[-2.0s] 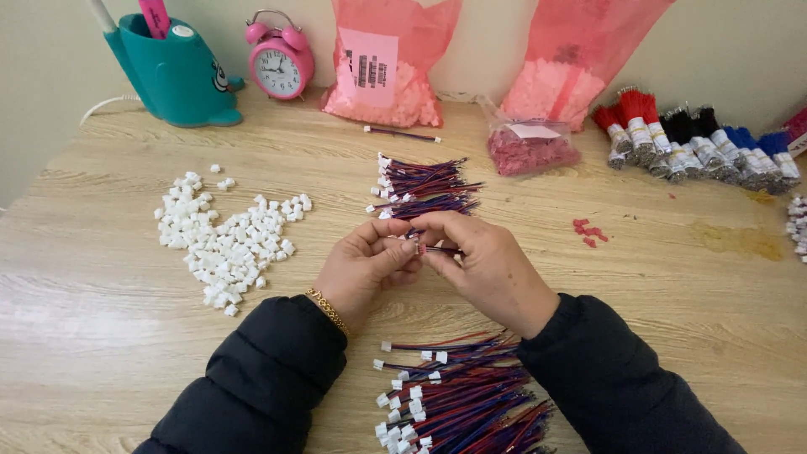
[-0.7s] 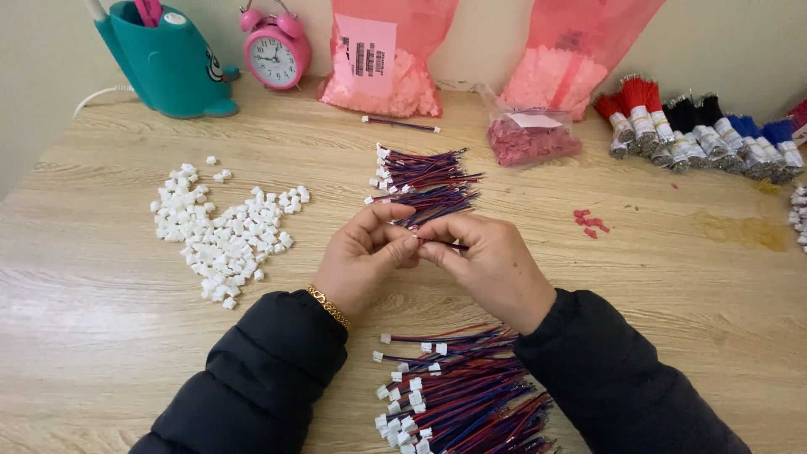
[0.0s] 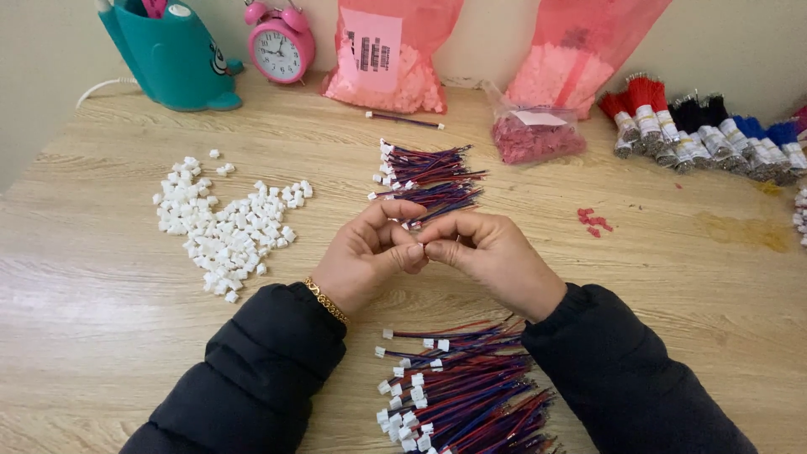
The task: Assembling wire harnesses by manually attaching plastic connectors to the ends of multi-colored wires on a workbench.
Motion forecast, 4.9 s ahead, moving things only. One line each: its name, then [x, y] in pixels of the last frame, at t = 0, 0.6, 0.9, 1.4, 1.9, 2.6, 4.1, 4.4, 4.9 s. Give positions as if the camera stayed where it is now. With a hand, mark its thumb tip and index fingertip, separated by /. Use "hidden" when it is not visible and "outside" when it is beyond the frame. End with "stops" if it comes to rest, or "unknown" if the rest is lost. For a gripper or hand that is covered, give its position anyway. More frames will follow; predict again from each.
three-wire harness with white connector: [426, 245] [426, 239] [423, 241] [429, 251] [427, 251] [429, 216] hidden hidden hidden
three-wire harness with white connector: [436, 334] [436, 334] [436, 334] [436, 334] [436, 334] [436, 334] [452, 241] [451, 244] [438, 224]
left hand: [425, 249]/[419, 211] [422, 240]/[418, 206] [421, 242]/[413, 211] [426, 254]/[424, 216] [424, 251]/[418, 206] [402, 226]/[393, 203] [408, 241]/[412, 230] [406, 237]/[413, 232] [406, 232]/[412, 217]
right hand: [424, 242]/[417, 234] [427, 236]/[419, 230] [427, 242]/[418, 234] [423, 252]/[419, 245] [422, 246]/[414, 240] [429, 327]/[435, 316] [597, 231]/[609, 228] [604, 219]/[612, 227] [472, 223]/[461, 205]

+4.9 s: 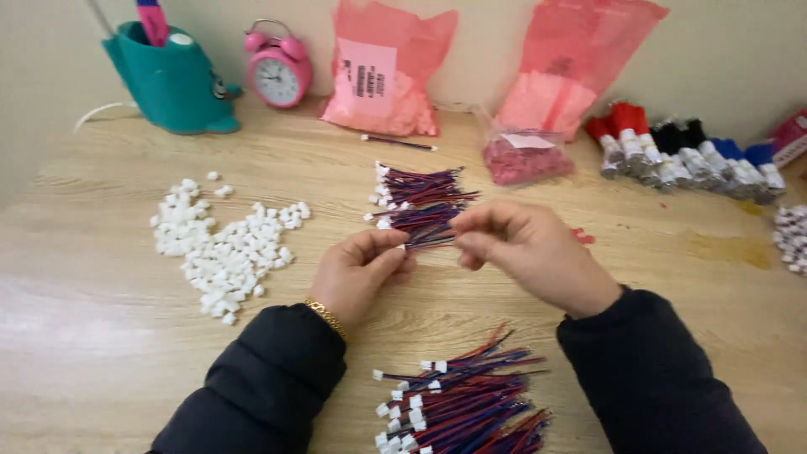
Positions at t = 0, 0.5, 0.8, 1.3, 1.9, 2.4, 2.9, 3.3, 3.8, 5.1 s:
three-wire harness with white connector: [431, 243] [418, 247] [432, 249] [431, 251] [417, 252] [419, 263] [422, 242] [436, 254] stops
left hand: [400, 251]/[405, 236] [401, 251]/[404, 238] [406, 250]/[402, 235] [409, 253]/[406, 244] [409, 255]/[404, 247] [419, 266]/[412, 258] [399, 245]/[393, 234] [402, 245]/[400, 235] [406, 249]/[405, 241] [394, 243]/[400, 234]
right hand: [464, 243]/[453, 225] [421, 257]/[414, 245] [417, 250]/[413, 242] [413, 251]/[410, 248] [412, 253]/[406, 246] [406, 268]/[405, 259] [434, 284]/[435, 272] [439, 373]/[457, 359] [444, 369]/[459, 361] [489, 317]/[501, 286]

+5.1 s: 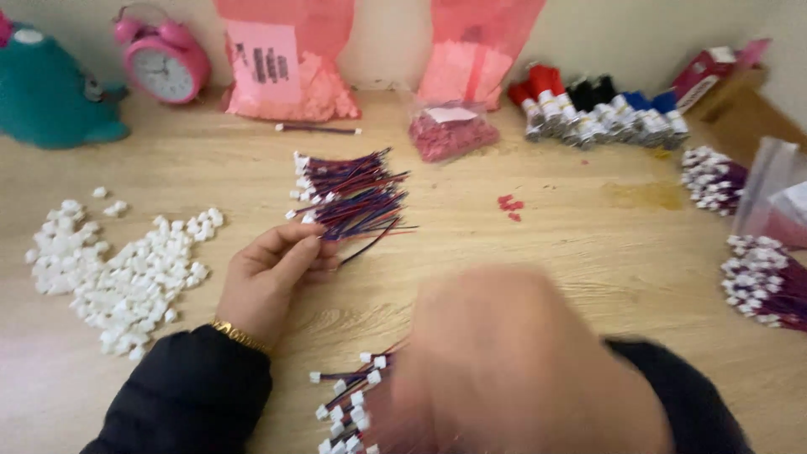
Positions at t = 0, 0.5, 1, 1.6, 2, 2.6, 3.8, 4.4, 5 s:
three-wire harness with white connector: [362, 233] [381, 231] [377, 246] [375, 248] [376, 251] [346, 246] [354, 256] [351, 255] [345, 267]
left hand: [314, 242]/[320, 232] [326, 245]/[332, 232] [321, 249]/[332, 236] [323, 249]/[334, 238] [327, 249]/[338, 236] [332, 249]/[340, 235] [338, 256]/[329, 227] [337, 263]/[326, 224] [347, 272]/[340, 232]

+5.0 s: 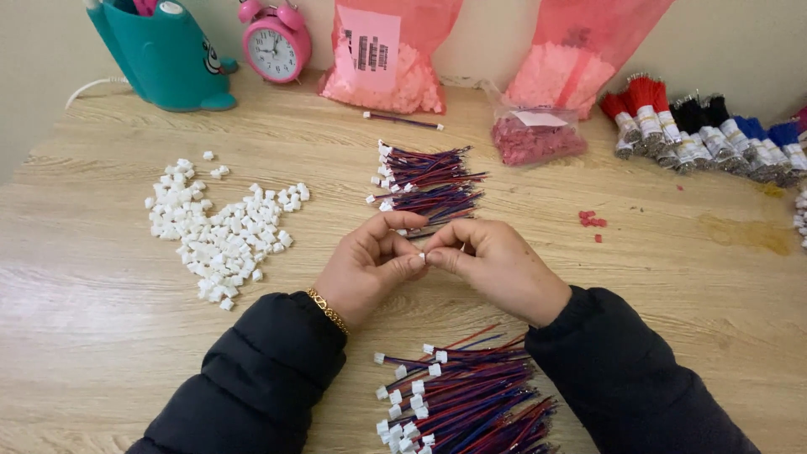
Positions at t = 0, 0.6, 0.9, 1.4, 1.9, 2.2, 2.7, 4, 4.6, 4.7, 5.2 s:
three-wire harness with white connector: [424, 256] [426, 260] [428, 257] [430, 240] [427, 241] [423, 241] [425, 234] hidden hidden hidden hidden
three-wire harness with white connector: hidden hidden hidden hidden hidden hidden hidden [449, 284] [454, 275] [454, 272] [470, 263]
left hand: [425, 262]/[423, 222] [429, 264]/[428, 222] [429, 261]/[428, 217] [416, 238]/[420, 246] [422, 243]/[422, 250] [419, 237]/[420, 246] [404, 224]/[402, 228] [416, 241]/[425, 234] [438, 275]/[441, 262] [440, 275]/[443, 256] [419, 263]/[421, 250]
right hand: [430, 256]/[425, 252] [428, 257]/[425, 253] [425, 255]/[424, 252] [424, 238]/[420, 235] [424, 241]/[415, 238] [416, 244]/[415, 235] [426, 297]/[440, 288] [445, 290]/[444, 280] [453, 283]/[444, 268] [452, 281]/[440, 261] [535, 237]/[538, 234]

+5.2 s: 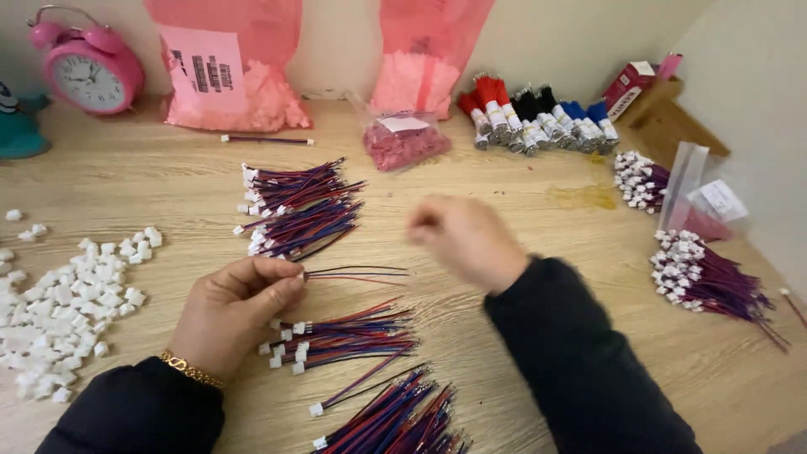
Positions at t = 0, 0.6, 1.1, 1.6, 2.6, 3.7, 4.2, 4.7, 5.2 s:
three-wire harness with white connector: [353, 274] [348, 274] [348, 270] [305, 263] [316, 271] [315, 274] [300, 271] [304, 256] hidden
left hand: [300, 286]/[299, 272] [297, 279]/[301, 261] [296, 271]/[300, 254] [289, 264]/[293, 249] [297, 273]/[287, 245] [296, 280]/[292, 248] [293, 272]/[284, 238] [290, 263]/[278, 241] [291, 263]/[311, 255]
right hand: [409, 236]/[412, 232] [468, 217]/[473, 220] [372, 210]/[371, 208] [309, 276]/[301, 255] [293, 277]/[287, 271] [292, 281]/[287, 276] [294, 267]/[289, 265] [301, 301]/[307, 289] [311, 310]/[322, 303]

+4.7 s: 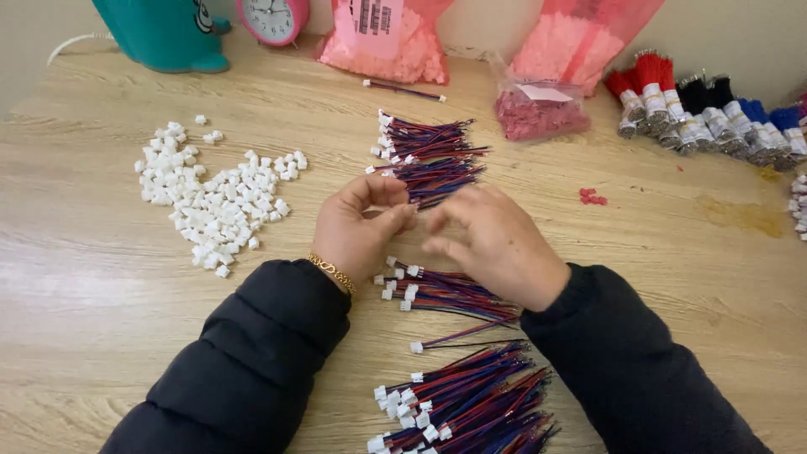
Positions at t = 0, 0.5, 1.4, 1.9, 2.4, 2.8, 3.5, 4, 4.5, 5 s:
three-wire harness with white connector: hidden [441, 240] [458, 220] [458, 222] [458, 224] [460, 224] [460, 229] [465, 234] [460, 234] [425, 215]
tiny red plastic clip: hidden hidden hidden hidden hidden [577, 182] [452, 183] [449, 188] [443, 195] [423, 201]
left hand: [412, 210]/[405, 186] [420, 208]/[436, 206] [412, 225]/[419, 207] [414, 225]/[421, 209] [413, 227]/[420, 209] [415, 227]/[422, 211] [417, 215]/[426, 205] [416, 215]/[426, 206] [413, 211]/[424, 202] [413, 208]/[422, 204]
right hand: [422, 246]/[428, 236] [430, 256]/[440, 253] [616, 203]/[600, 207] [589, 223]/[589, 216] [598, 199]/[594, 205] [585, 186]/[572, 185] [461, 183]/[449, 173] [455, 191]/[445, 177] [441, 205]/[435, 185] [434, 201]/[421, 200]

